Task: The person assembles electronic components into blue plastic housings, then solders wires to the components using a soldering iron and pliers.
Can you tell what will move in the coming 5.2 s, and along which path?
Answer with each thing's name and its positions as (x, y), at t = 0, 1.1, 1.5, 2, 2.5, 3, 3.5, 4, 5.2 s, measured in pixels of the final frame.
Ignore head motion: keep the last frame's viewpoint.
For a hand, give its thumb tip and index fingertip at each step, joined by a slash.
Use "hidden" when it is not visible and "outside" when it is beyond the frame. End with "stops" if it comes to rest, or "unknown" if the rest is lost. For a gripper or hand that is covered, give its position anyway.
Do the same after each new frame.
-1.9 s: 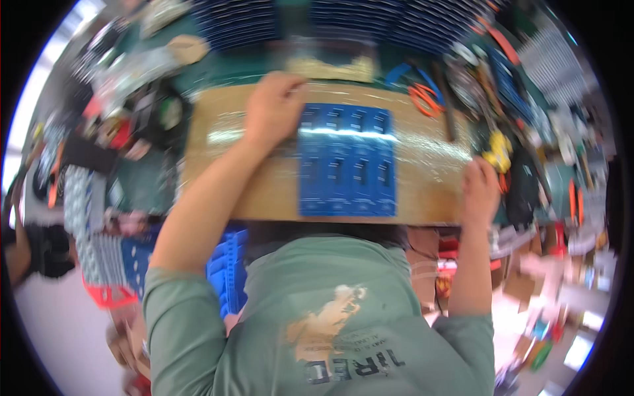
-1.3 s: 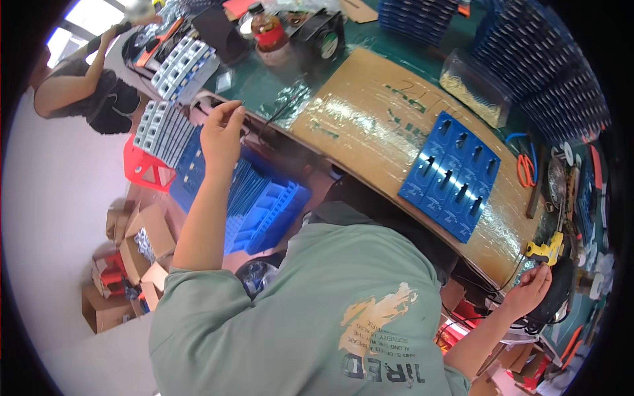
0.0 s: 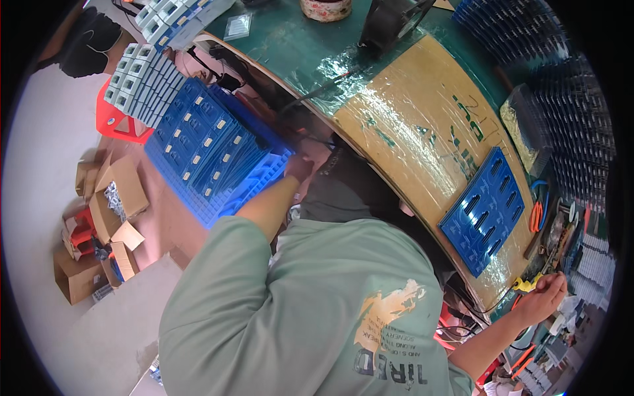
left hand: (312, 163)/(309, 158) (289, 166)/(291, 160) (288, 172)/(289, 164) (290, 159)/(292, 152) (315, 138)/(317, 130) (392, 142)/(395, 136) (389, 186)/(392, 183) (335, 168)/(338, 164) (512, 242)/(541, 210)
right hand: (561, 279)/(558, 272) (548, 286)/(546, 281) (543, 289)/(540, 284) (539, 293)/(536, 289) (490, 285)/(492, 277) (486, 286)/(506, 270) (487, 287)/(511, 263) (483, 295)/(510, 272) (512, 282)/(505, 268)

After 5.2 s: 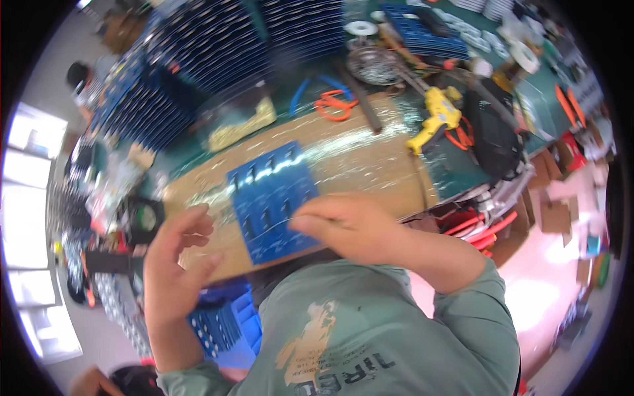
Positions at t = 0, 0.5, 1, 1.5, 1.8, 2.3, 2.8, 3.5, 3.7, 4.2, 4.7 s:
grey-handled soldering iron: (485, 95) (485, 95) (485, 95) (502, 121) (510, 133) (446, 100) (415, 95) (412, 100) stops
thin solder wire: (272, 228) (283, 191) hidden hidden hidden hidden hidden hidden hidden hidden hidden
left hand: (216, 255)/(200, 212) (221, 197)/(223, 192) unknown
right hand: (299, 228)/(296, 224) (331, 188)/(330, 191) (486, 103)/(483, 99) (497, 110)/(492, 106) (505, 123)/(498, 117) (430, 90)/(434, 85) (392, 86)/(398, 76) (388, 90)/(393, 81) stops

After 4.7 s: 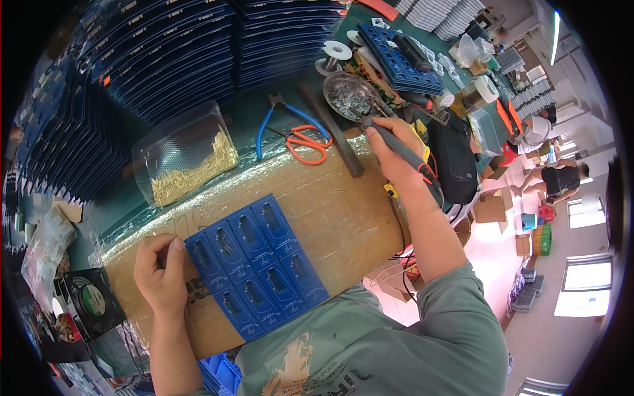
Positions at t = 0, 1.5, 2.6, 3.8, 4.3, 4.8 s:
grey-handled soldering iron: (389, 140) (347, 208) (341, 214) (340, 220) (340, 221) (350, 237)
thin solder wire: hidden (258, 212) (259, 210) (257, 220) (259, 226) (261, 231)
left hand: (176, 243)/(173, 242) (249, 228)/(247, 223) (251, 221)/(248, 220) (248, 230)/(244, 227) unknown
right hand: (372, 132)/(377, 122) (321, 208)/(329, 200) (320, 211)/(325, 203) (315, 220)/(324, 208) (314, 223)/(322, 211) (326, 240)/(335, 224)

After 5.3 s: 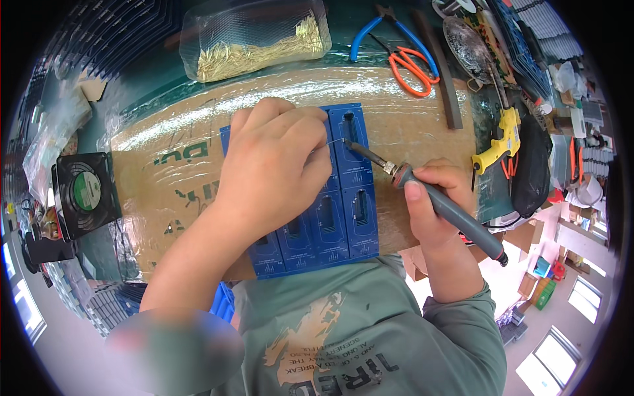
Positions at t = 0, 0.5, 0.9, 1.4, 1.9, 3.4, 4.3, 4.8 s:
grey-handled soldering iron: (430, 197) (422, 203) (418, 207) (447, 185) (413, 177) (399, 180) (397, 186) (399, 189)
thin solder wire: (332, 143) (336, 143) (338, 144) (321, 136) (304, 128) (302, 130) (302, 135) (303, 140)
left hand: (319, 151)/(315, 145) (322, 151)/(321, 145) (323, 152)/(322, 146) (280, 106)/(274, 106) (287, 137)/(281, 131) (286, 139)/(290, 130) (286, 146)/(282, 141) (284, 148)/(280, 142)
right hand: (399, 185)/(419, 173) (392, 193)/(414, 180) (387, 196)/(412, 183) (419, 179)/(439, 160) (376, 165)/(399, 150) (363, 172)/(388, 156) (358, 179)/(381, 161) (361, 181)/(383, 165)

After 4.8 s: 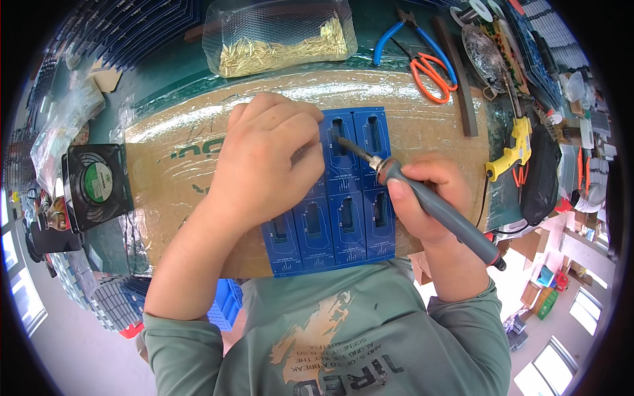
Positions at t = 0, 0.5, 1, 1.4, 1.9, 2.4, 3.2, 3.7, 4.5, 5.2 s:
grey-handled soldering iron: (419, 194) (416, 202) (405, 218) (424, 205) (417, 151) (400, 177) (391, 180) (388, 185) (387, 189) (383, 211)
thin solder wire: (327, 141) (327, 149) (328, 150) (318, 144) (305, 138) (291, 132) (296, 135) (292, 138) (291, 140) (293, 154)
left hand: (308, 148)/(304, 142) (307, 158)/(307, 151) (312, 158)/(310, 152) (307, 151)/(305, 144) (241, 108)/(243, 108) (276, 140)/(273, 136) (279, 137)/(280, 132) (274, 144)/(273, 140) (276, 148)/(272, 144) (274, 162)/(272, 154)
right hand: (383, 184)/(405, 170) (381, 191)/(403, 181) (377, 200)/(400, 197) (392, 193)/(420, 184) (374, 153)/(391, 127) (361, 170)/(386, 151) (354, 171)/(373, 152) (351, 178)/(370, 160) (350, 181)/(369, 166) (348, 199)/(367, 188)

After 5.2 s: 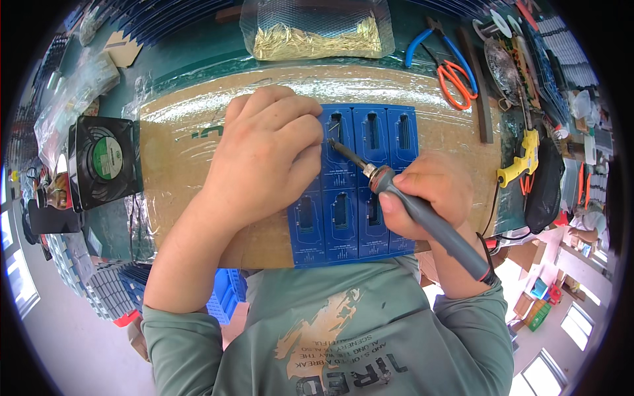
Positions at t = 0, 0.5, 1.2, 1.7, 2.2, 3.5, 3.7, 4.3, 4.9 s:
grey-handled soldering iron: (412, 204) (404, 215) (429, 159) (401, 167) (395, 167) (392, 175) (387, 175) (393, 191) (373, 213)
thin solder wire: (326, 143) hidden hidden (295, 117) (295, 118) (289, 126) (289, 128) (292, 140) (291, 143)
right hand: (377, 191)/(400, 180) (374, 198)/(394, 190) (391, 154)/(408, 138) (364, 159)/(380, 142) (356, 161)/(375, 141) (350, 176)/(371, 152) (348, 176)/(367, 151) (351, 187)/(370, 168) (338, 207)/(355, 190)

